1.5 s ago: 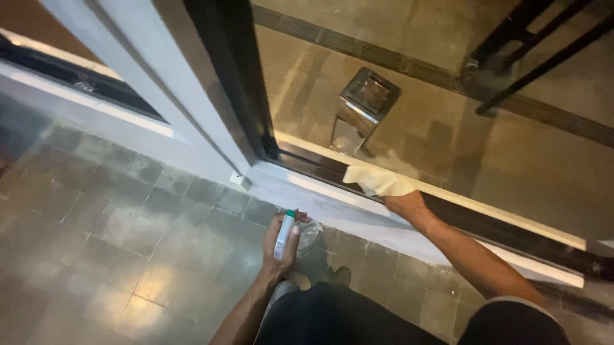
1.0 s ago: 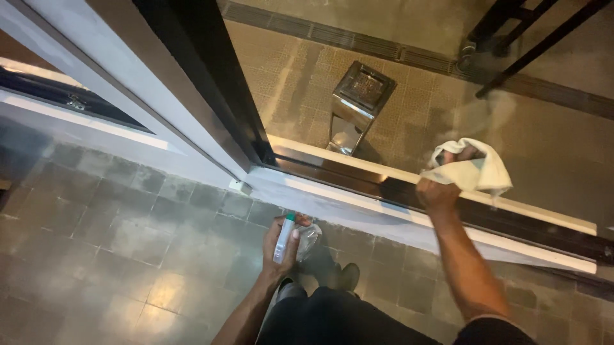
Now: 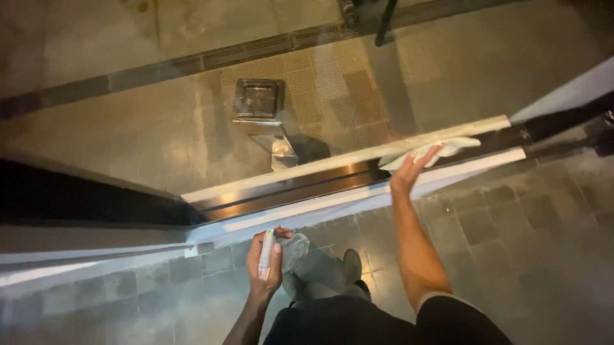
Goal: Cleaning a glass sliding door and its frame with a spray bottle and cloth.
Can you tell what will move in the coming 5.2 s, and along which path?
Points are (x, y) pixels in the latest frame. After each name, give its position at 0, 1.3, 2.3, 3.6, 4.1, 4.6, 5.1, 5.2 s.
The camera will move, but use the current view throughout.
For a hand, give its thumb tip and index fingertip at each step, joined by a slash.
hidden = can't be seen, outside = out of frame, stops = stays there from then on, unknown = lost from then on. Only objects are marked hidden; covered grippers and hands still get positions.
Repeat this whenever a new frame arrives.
clear spray bottle with green nozzle: (276, 252) (332, 219) (374, 214) (398, 218) (376, 219) (399, 213) (378, 219) (375, 221)
pale yellow cloth: (430, 152) (416, 153) (475, 137) outside (547, 124) outside (581, 114) (572, 117)
left hand: (278, 244)/(278, 232) (335, 212)/(335, 202) (379, 208)/(377, 198) (403, 211)/(402, 202) (380, 214)/(377, 203) (405, 207)/(403, 198) (385, 213)/(380, 201) (380, 214)/(376, 203)
right hand: (409, 152)/(439, 142) (405, 156)/(425, 145) (464, 137)/(480, 129) (563, 73)/outside (544, 119)/(564, 114) outside (582, 113)/(610, 105) (578, 116)/(597, 111)

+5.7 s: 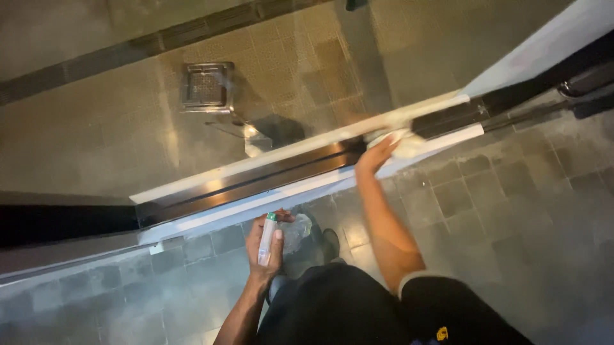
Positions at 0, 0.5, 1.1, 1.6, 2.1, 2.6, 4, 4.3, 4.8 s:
clear spray bottle with green nozzle: (276, 236) (277, 238) (264, 236) (210, 268) (188, 291) (213, 280) (130, 341) (136, 344) (142, 341)
pale yellow cloth: (401, 144) (369, 149) (452, 125) (329, 164) (266, 181) (397, 139) (189, 209) (158, 165) (184, 206)
left hand: (279, 229)/(279, 214) (280, 232)/(280, 214) (266, 231)/(268, 215) (212, 263)/(215, 248) (186, 283)/(190, 269) (213, 273)/(215, 257) (125, 334)/(132, 319) (128, 336)/(136, 320) (133, 331)/(138, 317)
right hand: (392, 136)/(401, 135) (373, 137)/(392, 132) (455, 114)/(457, 108) (322, 156)/(335, 154) (267, 178)/(286, 168) (405, 129)/(417, 125) (191, 224)/(194, 204) (142, 179)/(130, 162) (179, 216)/(158, 212)

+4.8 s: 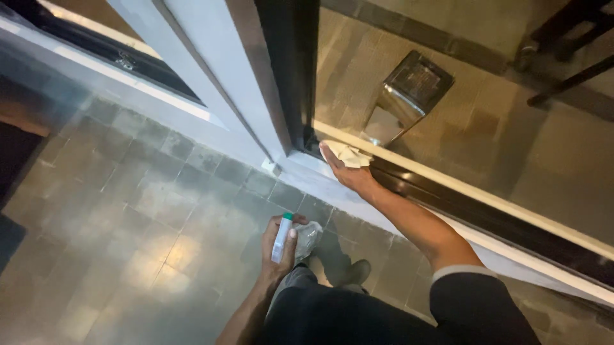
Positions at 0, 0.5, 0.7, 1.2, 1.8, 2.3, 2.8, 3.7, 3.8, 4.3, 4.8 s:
clear spray bottle with green nozzle: (291, 239) (311, 233) (308, 235) (306, 234) (310, 232) (302, 232) (342, 234) (394, 237) (402, 242) (449, 259) (440, 269)
pale yellow cloth: (347, 155) (455, 137) (477, 100) (390, 160) (489, 74) (356, 146) (553, 111) (444, 239) (450, 248) (488, 248) (442, 237)
left hand: (294, 226)/(295, 217) (316, 223)/(319, 215) (312, 224)/(315, 215) (309, 225)/(312, 216) (315, 223)/(319, 213) (306, 223)/(309, 215) (348, 228)/(351, 217) (418, 235)/(414, 208) (432, 243)/(428, 220) (476, 269)/(469, 245) (447, 278)/(456, 259)
right hand: (335, 160)/(325, 144) (442, 144)/(441, 125) (459, 107)/(480, 82) (376, 163)/(359, 149) (474, 93)/(480, 66) (346, 161)/(339, 148) (516, 133)/(523, 116) (470, 223)/(443, 209) (481, 236)/(451, 217) (475, 243)/(509, 237) (435, 246)/(427, 238)

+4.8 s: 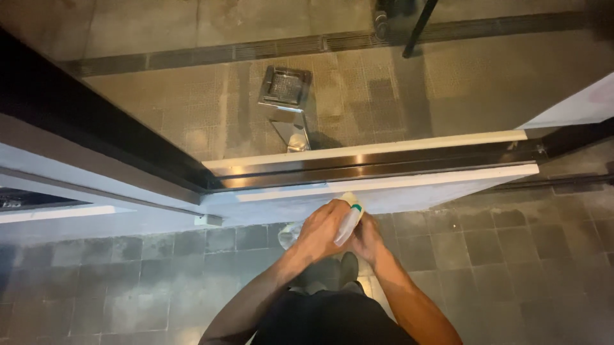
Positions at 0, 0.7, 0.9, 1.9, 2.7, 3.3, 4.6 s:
clear spray bottle with green nozzle: (342, 228) (305, 244) (297, 243) (335, 222) (275, 233) (332, 222) (394, 196)
pale yellow cloth: (349, 200) (480, 122) (455, 49) (511, 114) (252, 129) (537, 63) (605, 105)
left hand: (352, 231)/(350, 213) (322, 233)/(315, 229) (313, 234)/(308, 231) (350, 216)/(348, 209) (290, 222)/(287, 215) (348, 217)/(344, 211) (410, 191)/(406, 185)
right hand: (360, 210)/(352, 207) (462, 129)/(463, 103) (385, 69)/(389, 60) (470, 115)/(471, 109) (255, 146)/(245, 134) (481, 80)/(518, 59) (584, 102)/(595, 103)

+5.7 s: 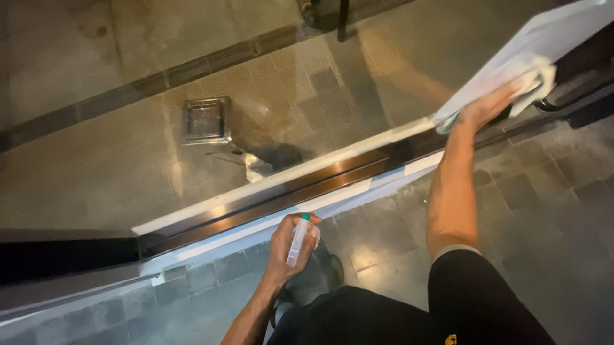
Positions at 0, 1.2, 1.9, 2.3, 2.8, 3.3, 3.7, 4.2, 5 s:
clear spray bottle with green nozzle: (299, 241) (309, 228) (241, 255) (243, 254) (250, 243) (248, 245) (255, 239) (324, 209) (258, 275)
pale yellow cloth: (518, 84) (483, 114) (316, 177) (409, 135) (337, 152) (332, 172) (370, 127) (506, 81) (343, 119)
left hand: (315, 231)/(310, 224) (324, 218)/(320, 212) (256, 246)/(255, 235) (253, 244)/(254, 233) (262, 232)/(261, 224) (259, 238)/(259, 230) (268, 231)/(269, 223) (335, 202)/(333, 195) (270, 262)/(266, 253)
right hand: (518, 87)/(522, 77) (491, 111)/(492, 107) (311, 174)/(321, 167) (377, 139)/(389, 134) (308, 158)/(319, 150) (328, 171)/(332, 166) (333, 133)/(336, 127) (487, 88)/(494, 75) (308, 141)/(316, 120)

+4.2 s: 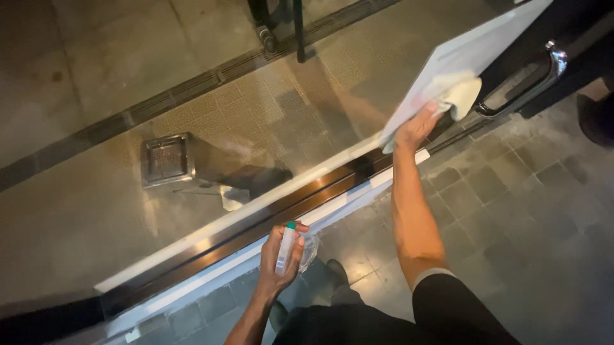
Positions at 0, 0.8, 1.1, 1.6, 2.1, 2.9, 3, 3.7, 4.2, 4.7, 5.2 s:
clear spray bottle with green nozzle: (291, 248) (230, 330) (228, 342) (236, 332) outside outside outside outside outside outside outside
pale yellow cloth: (449, 97) (298, 155) (266, 219) (330, 165) (199, 198) (279, 185) (284, 173) (146, 262) (226, 225) (54, 170) (135, 276)
left hand: (301, 240)/(299, 231) (242, 314)/(237, 304) (237, 326)/(231, 316) (243, 316)/(239, 308) (212, 341)/(208, 332) (210, 344)/(208, 335) outside/(205, 338) outside outside outside outside
right hand: (432, 105)/(438, 91) (266, 181)/(271, 158) (263, 229)/(240, 228) (315, 176)/(309, 166) (188, 220)/(181, 210) (292, 196)/(278, 191) (283, 193)/(265, 186) (140, 281)/(106, 284) (243, 224)/(225, 223) (61, 234)/(19, 222) (124, 302)/(102, 301)

